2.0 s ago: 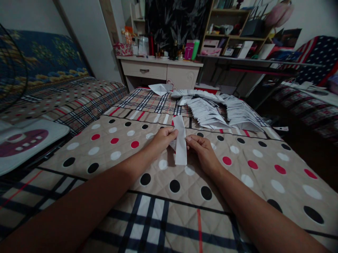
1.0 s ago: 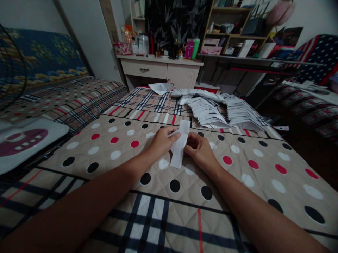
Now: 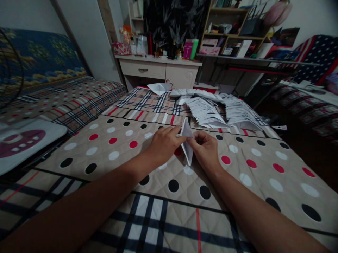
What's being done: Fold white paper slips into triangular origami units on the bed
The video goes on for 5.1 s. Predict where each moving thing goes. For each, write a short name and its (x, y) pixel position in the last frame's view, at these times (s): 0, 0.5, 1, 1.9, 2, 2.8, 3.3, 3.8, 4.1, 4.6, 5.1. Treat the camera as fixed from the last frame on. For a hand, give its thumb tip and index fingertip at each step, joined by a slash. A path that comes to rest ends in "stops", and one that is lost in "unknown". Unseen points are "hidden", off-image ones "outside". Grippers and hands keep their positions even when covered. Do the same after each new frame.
white folded paper slip: (187, 141) (186, 133) (181, 137) (181, 145) (181, 146) (183, 145) (185, 148) (181, 134) (186, 131) (186, 133) (183, 138)
left hand: (179, 140)/(183, 140) (179, 144)/(181, 143) (186, 144)/(182, 136) (179, 134)/(178, 137) (181, 136)/(180, 138) (184, 135)/(185, 137) (187, 133)/(186, 139) (176, 123)/(172, 127) (180, 130)/(174, 127) (180, 134)/(177, 133) (187, 135)/(185, 123)
right hand: (188, 138)/(191, 142) (194, 137)/(198, 139) (189, 135)/(191, 143) (185, 138)/(191, 147) (185, 138)/(191, 147) (198, 128)/(188, 133) (189, 135)/(188, 139) (186, 140)/(185, 134) (194, 134)/(192, 131) (197, 131)/(197, 136) (191, 133)/(192, 139)

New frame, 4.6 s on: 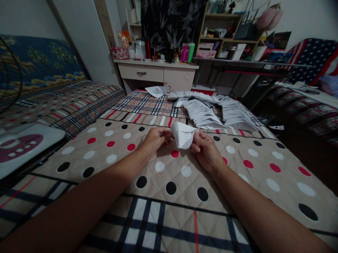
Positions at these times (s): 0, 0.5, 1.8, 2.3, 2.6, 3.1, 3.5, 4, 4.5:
white folded paper slip: (183, 135) (180, 140) (181, 146) (186, 140) (191, 137) (188, 149) (188, 148) (180, 137) (181, 136)
left hand: (177, 136)/(175, 135) (183, 137)/(182, 125) (184, 142)/(184, 142) (182, 139)/(182, 136) (179, 148)/(183, 128) (185, 141)/(181, 142) (187, 140)/(184, 140) (181, 135)/(176, 124) (179, 139)/(179, 129)
right hand: (193, 133)/(194, 137) (188, 135)/(189, 141) (187, 135)/(188, 145) (192, 132)/(192, 141) (194, 133)/(196, 139) (183, 140)/(182, 139) (183, 140)/(184, 140) (184, 139)/(185, 139) (190, 135)/(194, 131)

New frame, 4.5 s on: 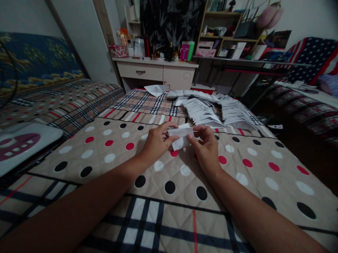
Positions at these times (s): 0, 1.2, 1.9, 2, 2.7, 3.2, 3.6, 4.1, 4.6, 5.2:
white folded paper slip: (181, 135) (185, 147) (184, 146) (184, 146) (188, 145) (188, 144) (185, 149) (177, 142) (179, 153) (182, 151)
left hand: (178, 137)/(178, 128) (182, 141)/(179, 145) (184, 144)/(174, 147) (184, 144)/(175, 137) (188, 152)/(187, 147) (188, 157)/(185, 155) (188, 150)/(182, 150) (175, 130)/(172, 139) (181, 135)/(174, 147) (180, 138)/(175, 148)
right hand: (189, 134)/(193, 130) (189, 136)/(192, 143) (189, 135)/(192, 141) (189, 136)/(193, 140) (193, 134)/(203, 140) (195, 134)/(204, 141) (190, 137)/(202, 142) (181, 139)/(183, 140) (181, 139)/(181, 146) (183, 137)/(186, 141)

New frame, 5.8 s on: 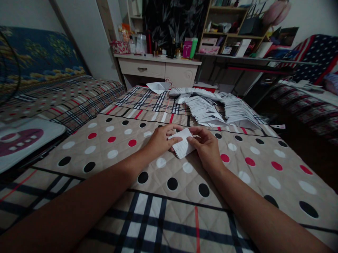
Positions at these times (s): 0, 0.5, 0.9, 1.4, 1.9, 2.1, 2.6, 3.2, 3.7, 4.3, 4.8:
left hand: (182, 139)/(182, 131) (178, 143)/(176, 139) (176, 142)/(178, 140) (174, 142)/(178, 146) (174, 145)/(179, 148) (175, 145)/(180, 150) (176, 146)/(180, 150) (178, 148)/(183, 152) (184, 152)/(180, 153) (184, 153)/(184, 150) (184, 153)/(184, 145)
right hand: (188, 138)/(190, 131) (184, 143)/(187, 142) (187, 144)/(185, 142) (194, 147)/(184, 147) (195, 148)/(186, 152) (193, 149)/(185, 152) (192, 151)/(184, 150) (194, 150)/(188, 152) (194, 150)/(188, 152) (191, 151)/(189, 154) (193, 148)/(186, 146)

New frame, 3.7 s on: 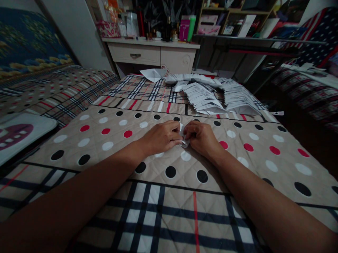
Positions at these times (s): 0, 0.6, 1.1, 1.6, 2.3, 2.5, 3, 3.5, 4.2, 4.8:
white folded paper slip: (183, 137) (181, 137) (180, 137) (180, 137) (181, 133) (181, 131) (180, 126) (174, 119) (180, 126) (179, 125)
left hand: (182, 141)/(178, 142) (182, 142)/(182, 139) (182, 142)/(182, 134) (184, 144)/(183, 134) (180, 142)/(179, 122) (179, 137)/(177, 123) (187, 129)/(179, 129) (177, 119)/(172, 119) (185, 125)/(180, 124) (186, 126)/(179, 128)
right hand: (192, 138)/(186, 141) (189, 139)/(187, 143) (191, 136)/(184, 135) (191, 136)/(184, 135) (191, 135)/(186, 123) (186, 133)/(185, 125) (182, 127)/(185, 133) (178, 133)/(184, 117) (186, 125)/(187, 126) (184, 124)/(185, 133)

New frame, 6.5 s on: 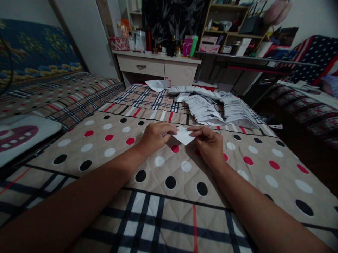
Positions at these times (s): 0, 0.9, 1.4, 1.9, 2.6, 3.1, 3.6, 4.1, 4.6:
left hand: (171, 134)/(179, 135) (176, 134)/(174, 141) (176, 135)/(174, 139) (177, 135)/(174, 138) (177, 139)/(173, 137) (180, 135)/(179, 136) (180, 133)/(180, 136) (181, 134)/(180, 138) (183, 136)/(181, 136)
right hand: (194, 136)/(192, 137) (188, 136)/(186, 139) (188, 138)/(190, 141) (188, 139)/(191, 141) (188, 138)/(190, 141) (186, 136)/(190, 140) (188, 135)/(190, 141) (184, 136)/(191, 137) (187, 133)/(189, 137)

